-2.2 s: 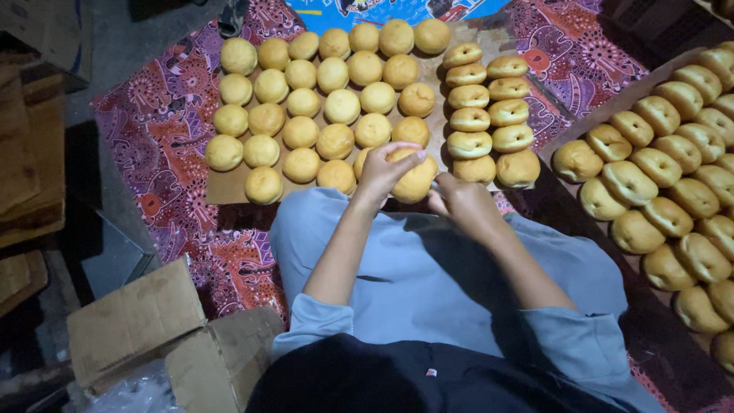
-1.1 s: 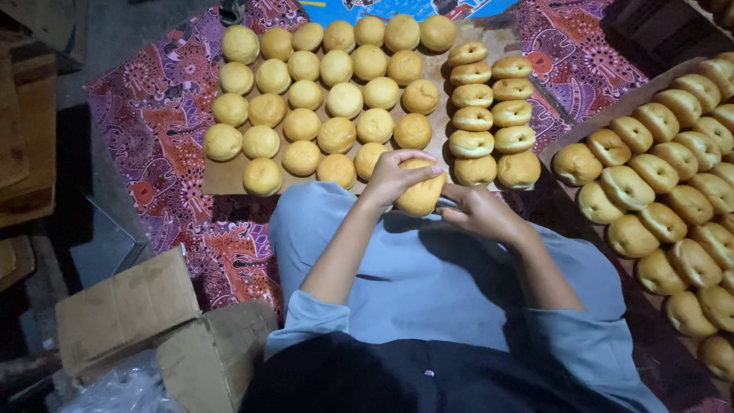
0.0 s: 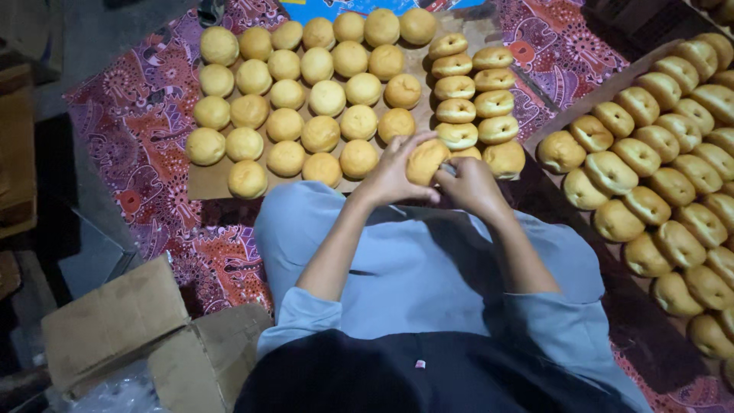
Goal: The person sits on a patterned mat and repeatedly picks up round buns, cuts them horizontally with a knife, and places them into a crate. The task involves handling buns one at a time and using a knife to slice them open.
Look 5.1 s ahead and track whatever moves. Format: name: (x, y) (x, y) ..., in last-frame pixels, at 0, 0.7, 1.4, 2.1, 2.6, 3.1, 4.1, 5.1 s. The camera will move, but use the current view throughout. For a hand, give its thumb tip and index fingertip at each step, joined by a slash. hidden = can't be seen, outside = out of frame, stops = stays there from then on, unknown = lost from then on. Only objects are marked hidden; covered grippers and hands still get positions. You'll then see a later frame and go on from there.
small knife: (448, 169) (502, 152) (486, 152) (435, 178) hidden hidden hidden (498, 136)
round golden bun: (397, 125) (397, 125) (426, 125) (413, 165) (416, 170) (423, 164) (437, 159) (425, 145)
left hand: (433, 191)/(429, 134) (417, 191)/(434, 161) (424, 123)/(415, 98) (416, 155)/(410, 134) (427, 157)/(425, 140) (428, 156)/(419, 139) (449, 184)/(427, 132) (400, 153)/(409, 130)
right hand: (436, 176)/(441, 178) (516, 157)/(522, 170) (498, 151)/(506, 149) (448, 169)/(449, 176) (438, 158)/(439, 170) (458, 151)/(456, 157) (449, 145)/(456, 153) (524, 129)/(530, 131)

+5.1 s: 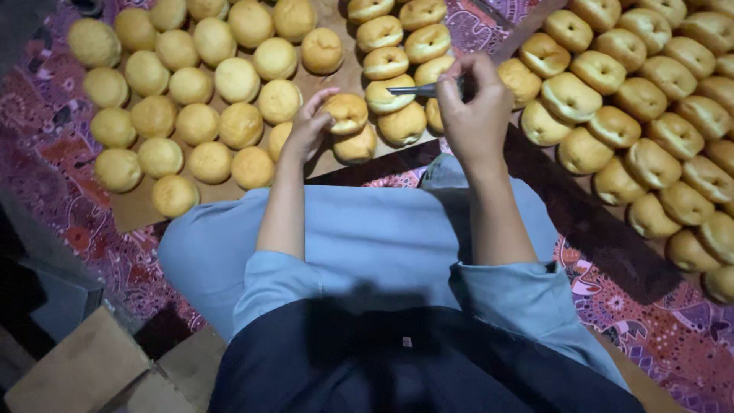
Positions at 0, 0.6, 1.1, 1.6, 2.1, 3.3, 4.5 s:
small knife: (417, 89) (423, 89) (412, 87) (371, 86) (351, 119) (358, 100) hidden
round golden bun: (344, 114) (358, 100) (354, 105) stops
cracked golden-brown bun: (322, 50) (322, 50) (325, 54) (307, 46) (293, 109) (311, 110) (324, 112)
left hand: (334, 119)/(339, 90) (326, 95)/(334, 87) (328, 58)/(298, 38) (294, 43)/(281, 18) (275, 86)/(275, 63) (315, 84)/(310, 65) (323, 79)/(322, 67)
right hand: (444, 75)/(451, 76) (445, 79)/(456, 77) (413, 101)/(434, 89) (392, 73)/(394, 78) (367, 116)/(374, 116) (380, 83)/(381, 69) (362, 98)/(366, 102)

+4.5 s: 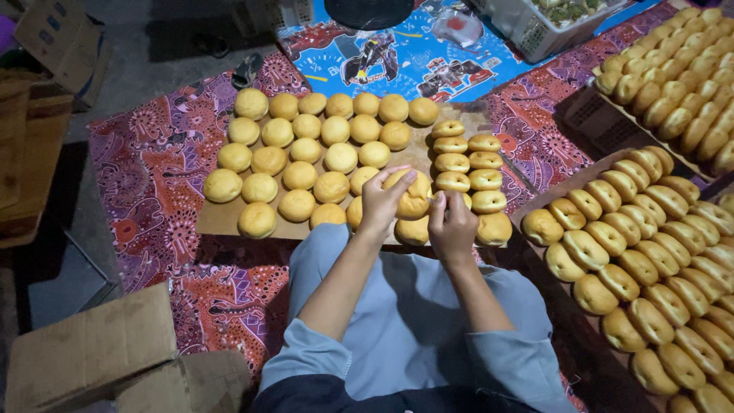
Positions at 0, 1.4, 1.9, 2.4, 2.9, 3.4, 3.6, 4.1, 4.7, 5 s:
cracked golden-brown bun: (409, 194) (424, 217) (420, 220) (422, 219) (427, 212) (433, 226) (447, 229) (467, 229) (457, 226) (451, 226)
left hand: (413, 175)/(412, 168) (426, 196)/(429, 192) (428, 197)/(430, 192) (428, 196)/(430, 187) (423, 191)/(426, 184) (439, 199)/(447, 196) (453, 203)/(463, 201) (469, 205)/(480, 202) (458, 201)/(467, 202) (449, 201)/(456, 199)
right hand: (440, 193)/(440, 196) (446, 202)/(444, 212) (440, 206)/(439, 218) (443, 205)/(444, 217) (459, 196)/(457, 208) (454, 206)/(456, 221) (472, 213)/(473, 224) (508, 222)/(506, 236) (487, 214)/(487, 223) (483, 214)/(482, 222)

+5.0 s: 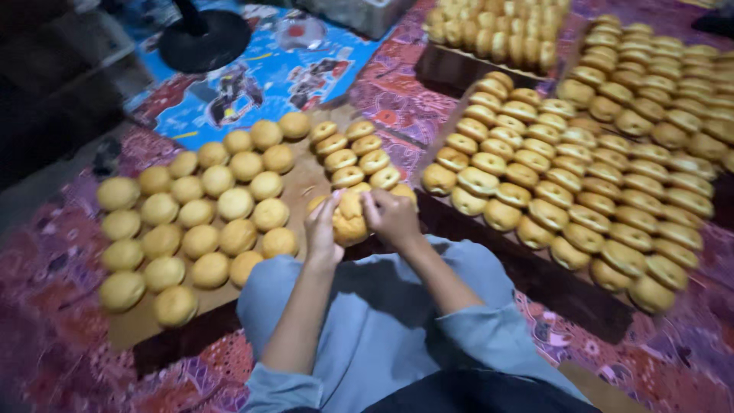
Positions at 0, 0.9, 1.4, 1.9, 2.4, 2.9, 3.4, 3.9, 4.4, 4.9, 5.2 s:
small knife: hidden hidden hidden hidden hidden hidden hidden hidden hidden (348, 201) (379, 189)
cracked golden-brown bun: (350, 217) (324, 222) (326, 222) (327, 222) (338, 220) (346, 219) (346, 212) (338, 210) (297, 228) (312, 221) (299, 192)
left hand: (336, 196)/(343, 190) (322, 197)/(330, 193) (323, 198)/(331, 193) (319, 196)/(327, 190) (331, 198)/(338, 193) (328, 197)/(337, 193) (322, 194)/(332, 189) (324, 195)/(332, 190) (300, 207)/(301, 194) (322, 242)/(304, 197) (301, 216)/(298, 184)
right hand: (366, 195)/(370, 202) (342, 193)/(351, 203) (344, 193)/(353, 203) (349, 191)/(354, 200) (352, 190)/(357, 200) (351, 196)/(354, 202) (359, 197)/(362, 208) (346, 199)/(351, 209) (334, 189)/(336, 199) (362, 176)/(361, 182) (394, 166)/(394, 178)

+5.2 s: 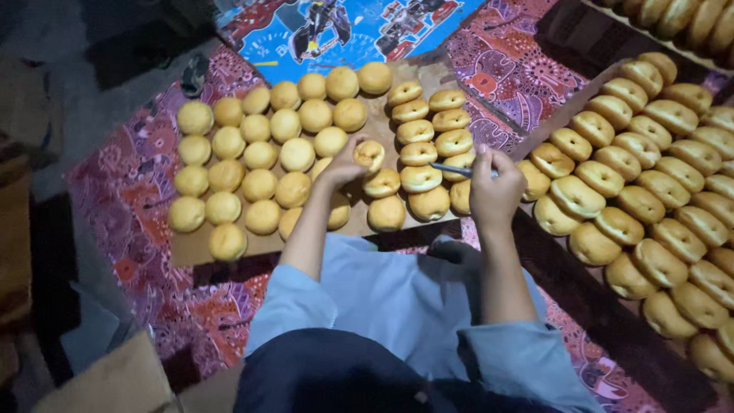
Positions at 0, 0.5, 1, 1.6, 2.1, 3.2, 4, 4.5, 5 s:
small knife: (456, 170) (449, 173) (444, 168) (401, 183) (380, 200) hidden hidden hidden hidden
round golden bun: (350, 114) (350, 114) (336, 107) (342, 176) (328, 191) (337, 210) (333, 221) (331, 215) (431, 174)
left hand: (367, 175)/(371, 140) (372, 158)/(381, 144) (351, 126)/(328, 108) (340, 168)/(347, 157) (362, 177)/(361, 162) (379, 185)/(382, 172) (372, 177)/(377, 162) (369, 168)/(369, 155) (226, 333)/(105, 319)
right hand: (481, 148)/(477, 161) (473, 151)/(470, 163) (466, 146)/(465, 157) (421, 167)/(421, 178) (393, 188)/(396, 199) (387, 187)/(394, 197) (386, 180)/(391, 190) (404, 158)/(406, 171) (469, 132)/(455, 135)

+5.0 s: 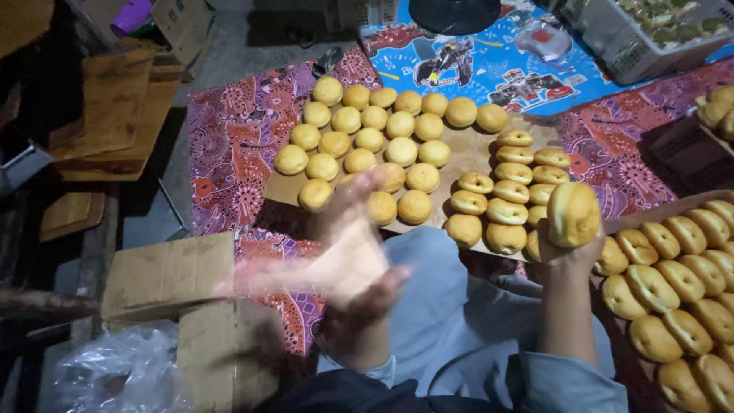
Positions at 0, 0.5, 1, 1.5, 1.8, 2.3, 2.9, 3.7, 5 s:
small knife: hidden hidden hidden hidden hidden hidden (531, 224) (554, 220) (530, 202)
round golden bun: (572, 215) (546, 213) (508, 210) (500, 228) (491, 223) (498, 223) (517, 213) (471, 167) (478, 156)
left hand: (411, 258)/(339, 204) (477, 191)/(470, 166) (508, 194)/(510, 189) (509, 202)/(513, 202) (496, 199)/(504, 200) (493, 197)/(503, 198) (506, 223)/(499, 188) (456, 180)/(472, 164) (481, 132)/(470, 111)
right hand: (589, 200)/(575, 198) (575, 203)/(561, 194) (552, 207)/(542, 217) (528, 215)/(524, 223) (518, 211)/(515, 225) (540, 210)/(532, 219) (552, 217)/(544, 227) (589, 212)/(577, 224) (554, 190)/(549, 199)

